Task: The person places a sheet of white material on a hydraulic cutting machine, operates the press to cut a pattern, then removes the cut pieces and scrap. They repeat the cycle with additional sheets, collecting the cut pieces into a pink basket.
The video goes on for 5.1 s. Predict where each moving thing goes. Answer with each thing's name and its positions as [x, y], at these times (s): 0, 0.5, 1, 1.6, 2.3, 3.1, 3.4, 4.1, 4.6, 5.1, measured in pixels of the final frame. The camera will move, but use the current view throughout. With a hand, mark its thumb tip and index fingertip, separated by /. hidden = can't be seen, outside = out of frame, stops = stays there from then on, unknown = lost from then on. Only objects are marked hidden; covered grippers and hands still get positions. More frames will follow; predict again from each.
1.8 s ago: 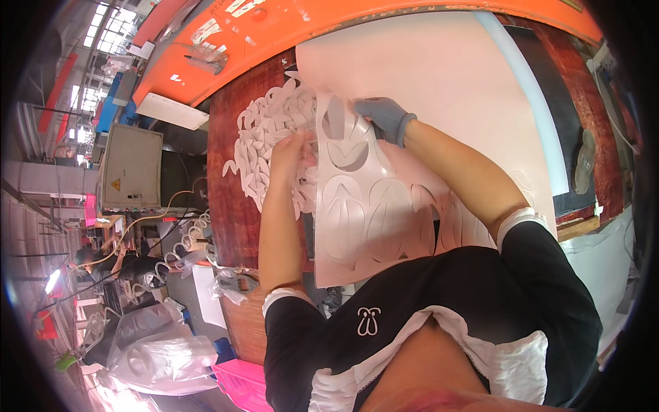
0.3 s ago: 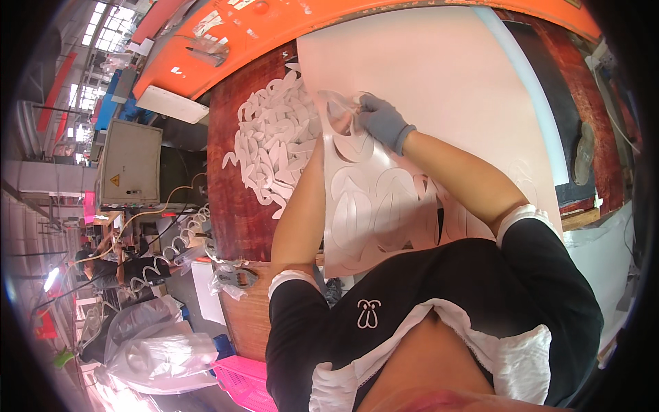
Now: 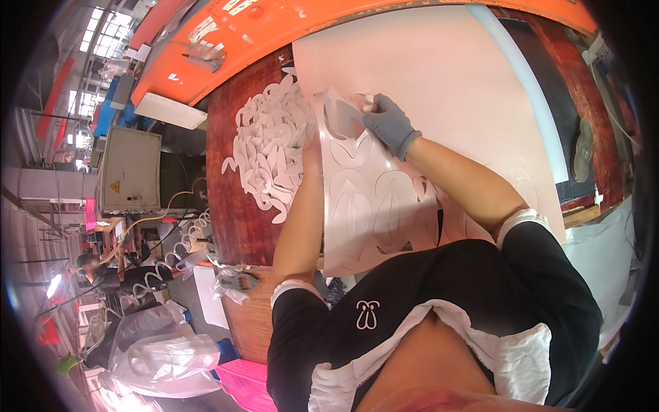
large pale pink die-cut sheet: [427, 126] [430, 120] [430, 122] [424, 137] [426, 142] [431, 122] [434, 120] [430, 136] [432, 128] [426, 137]
left hand: [318, 125]/[328, 129] [310, 133]/[294, 121] [314, 163]/[313, 143] [357, 116]/[354, 110] [362, 114]/[356, 119] [358, 131]/[355, 134] [343, 133]/[342, 131] [369, 138]/[369, 133] [358, 142]/[359, 135] [352, 154]/[355, 146]
right hand: [363, 116]/[361, 107] [367, 120]/[358, 115] [367, 115]/[369, 120] [386, 96]/[387, 96] [367, 119]/[370, 130] [369, 116]/[370, 124] [380, 112]/[379, 120] [376, 149]/[376, 135] [379, 128]/[379, 126] [346, 162]/[348, 135]

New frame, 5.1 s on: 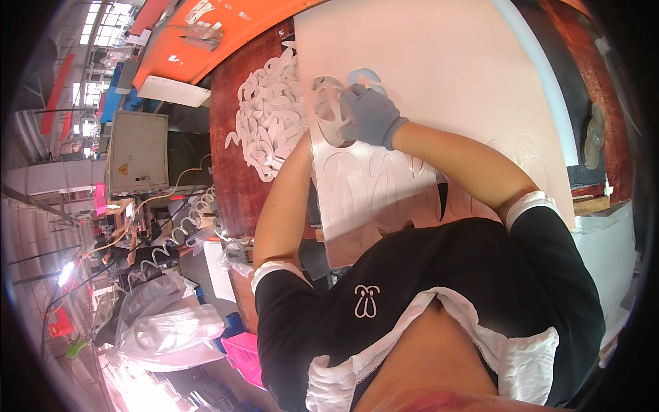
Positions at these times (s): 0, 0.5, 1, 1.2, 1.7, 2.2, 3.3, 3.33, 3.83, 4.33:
large pale pink die-cut sheet: [427, 108] [427, 100] [432, 123] [435, 122] [449, 113] [444, 123] [463, 123] [464, 122] [454, 113] [454, 116]
left hand: [350, 124]/[354, 116] [310, 124]/[304, 111] [334, 130]/[355, 128] [350, 109]/[366, 113] [320, 105]/[331, 107] [355, 141]/[382, 145] [318, 141]/[303, 127] [311, 137]/[294, 124] [393, 172]/[373, 141] [369, 177]/[368, 166]
right hand: [343, 132]/[346, 105] [351, 103]/[343, 83] [378, 164]/[375, 154] [345, 168]/[348, 156] [368, 96]/[363, 100] [373, 169]/[381, 157] [393, 132]/[380, 130] [396, 124]/[384, 123] [370, 118]/[377, 102] [381, 125]/[377, 110]

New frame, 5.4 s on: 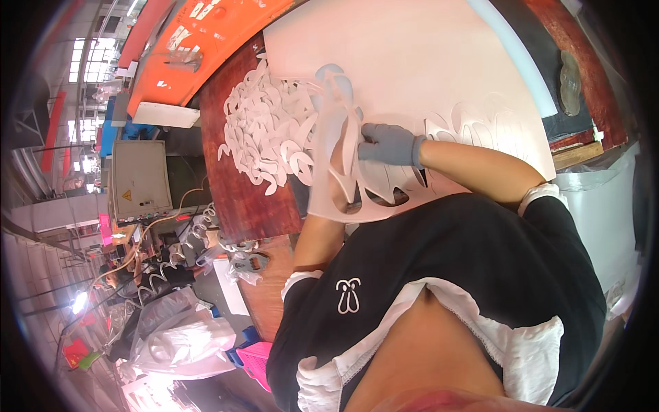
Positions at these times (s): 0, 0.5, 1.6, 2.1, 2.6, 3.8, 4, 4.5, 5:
large pale pink die-cut sheet: [407, 93] [404, 94] [403, 111] [407, 107] [408, 111] [401, 129] [396, 119] [394, 99] [411, 100]
left hand: [344, 136]/[337, 123] [339, 148]/[333, 136] [354, 156]/[357, 138] [334, 142]/[334, 130] [401, 154]/[397, 131] [346, 159]/[327, 147] [328, 139]/[309, 131] [309, 132]/[287, 122] [397, 156]/[396, 131]
right hand: [361, 153]/[370, 145] [358, 132]/[357, 123] [383, 159]/[383, 161] [393, 154]/[397, 151] [400, 158]/[404, 150] [394, 129]/[389, 120] [401, 91]/[385, 83] [399, 67]/[386, 61] [438, 192]/[427, 175]

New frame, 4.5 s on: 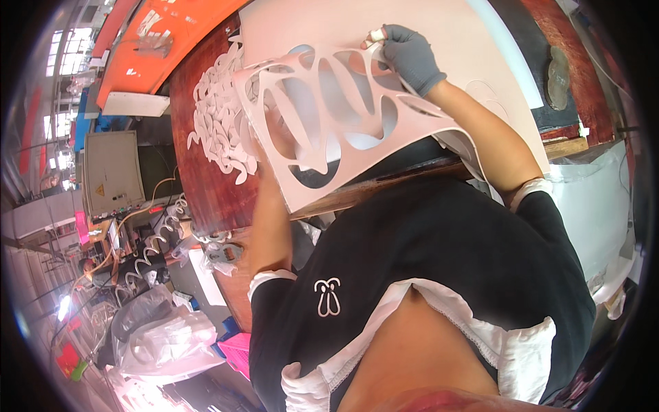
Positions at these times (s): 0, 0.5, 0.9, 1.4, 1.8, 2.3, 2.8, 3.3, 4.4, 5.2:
large pale pink die-cut sheet: [373, 82] [392, 84] [415, 57] [391, 24] [392, 25] [405, 29] [401, 30] [393, 30] [397, 45] [393, 45]
handful of curved pale cut pieces: hidden hidden hidden [338, 116] [409, 87] [422, 72] [434, 82] [374, 88] hidden hidden
handful of curved pale cut pieces: hidden hidden hidden hidden hidden hidden hidden hidden [384, 87] [406, 127]
left hand: [280, 117]/[257, 107] [375, 143]/[374, 116] [389, 122]/[379, 91] [353, 108]/[357, 93] [427, 72]/[415, 62] [445, 78]/[419, 56] [418, 89]/[412, 86] [375, 80]/[370, 81] [387, 94]/[381, 83] [405, 123]/[404, 112]
right hand: [380, 50]/[366, 43] [419, 183]/[407, 163] [392, 102]/[386, 110] outside/[393, 6] [415, 14]/[409, 18] [434, 52]/[418, 65] [446, 28]/[438, 48] [452, 21]/[449, 35] [436, 77]/[437, 69] [438, 65]/[438, 58]

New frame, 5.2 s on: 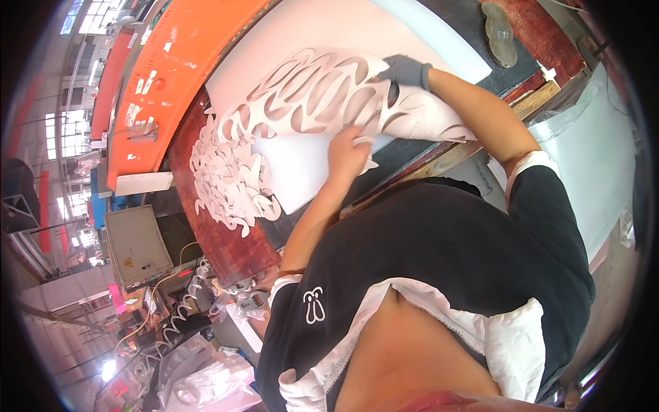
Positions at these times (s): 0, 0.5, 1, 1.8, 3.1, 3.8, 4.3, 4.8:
large pale pink die-cut sheet: [332, 77] [327, 69] [336, 64] [351, 60] [344, 61] [342, 61] [343, 63] [338, 61]
handful of curved pale cut pieces: [364, 149] [245, 177] hidden hidden hidden hidden hidden hidden
handful of curved pale cut pieces: hidden hidden hidden hidden hidden [412, 134] [358, 110] [426, 112]
left hand: [361, 146]/[359, 136] [250, 179]/[235, 171] [320, 127]/[324, 125] [363, 102]/[359, 87] [402, 114]/[377, 86] [403, 136]/[403, 127] [362, 110]/[357, 93] [421, 116]/[413, 86]
right hand: [377, 79]/[377, 71] [379, 51]/[376, 47] [381, 49]/[379, 44] [405, 64]/[402, 65] [415, 61]/[413, 70] [411, 63]/[412, 70] [408, 64]/[410, 71] [395, 51]/[395, 62]

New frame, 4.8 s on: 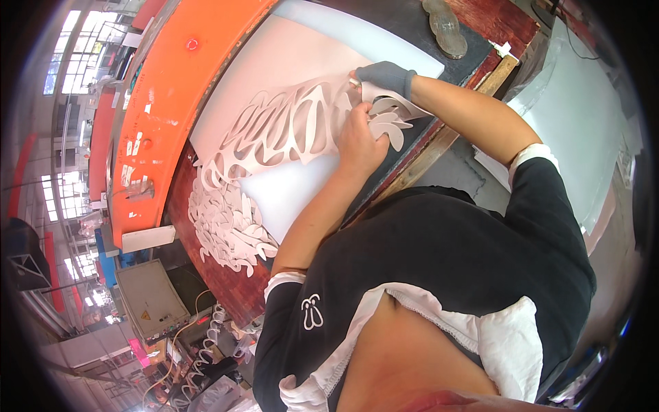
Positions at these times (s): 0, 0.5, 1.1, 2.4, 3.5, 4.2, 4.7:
large pale pink die-cut sheet: [299, 98] [280, 104] [269, 89] [279, 88] [285, 103] [290, 98] [276, 106]
handful of curved pale cut pieces: [387, 126] [342, 114] [240, 227] hidden hidden hidden hidden
handful of curved pale cut pieces: hidden hidden hidden [262, 95] [365, 104] [266, 87] [291, 124]
left hand: [383, 130]/[368, 105] [341, 116]/[336, 115] [240, 234]/[227, 232] [280, 99]/[272, 87] [365, 112]/[361, 97] [275, 89]/[278, 85] [301, 131]/[294, 126]
right hand: [348, 75]/[351, 85] [304, 71]/[307, 81] [296, 34]/[296, 38] [354, 57]/[357, 61] [352, 60]/[356, 62] [352, 58]/[355, 61] [349, 46]/[352, 52]

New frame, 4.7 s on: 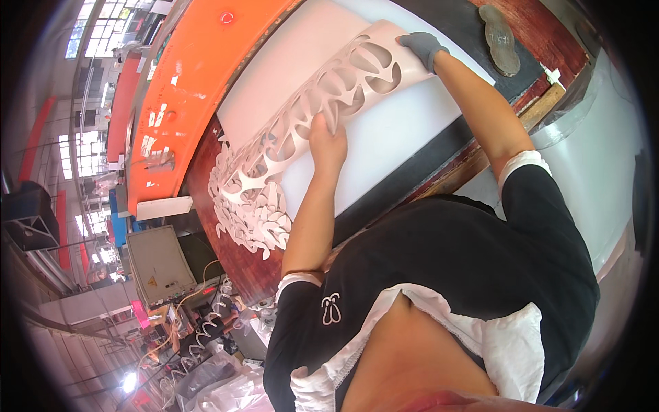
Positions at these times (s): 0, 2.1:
large pale pink die-cut sheet: [314, 93] [327, 64]
left hand: [339, 124]/[332, 118] [303, 140]/[288, 134]
right hand: [397, 40]/[399, 46] [488, 20]/[483, 14]

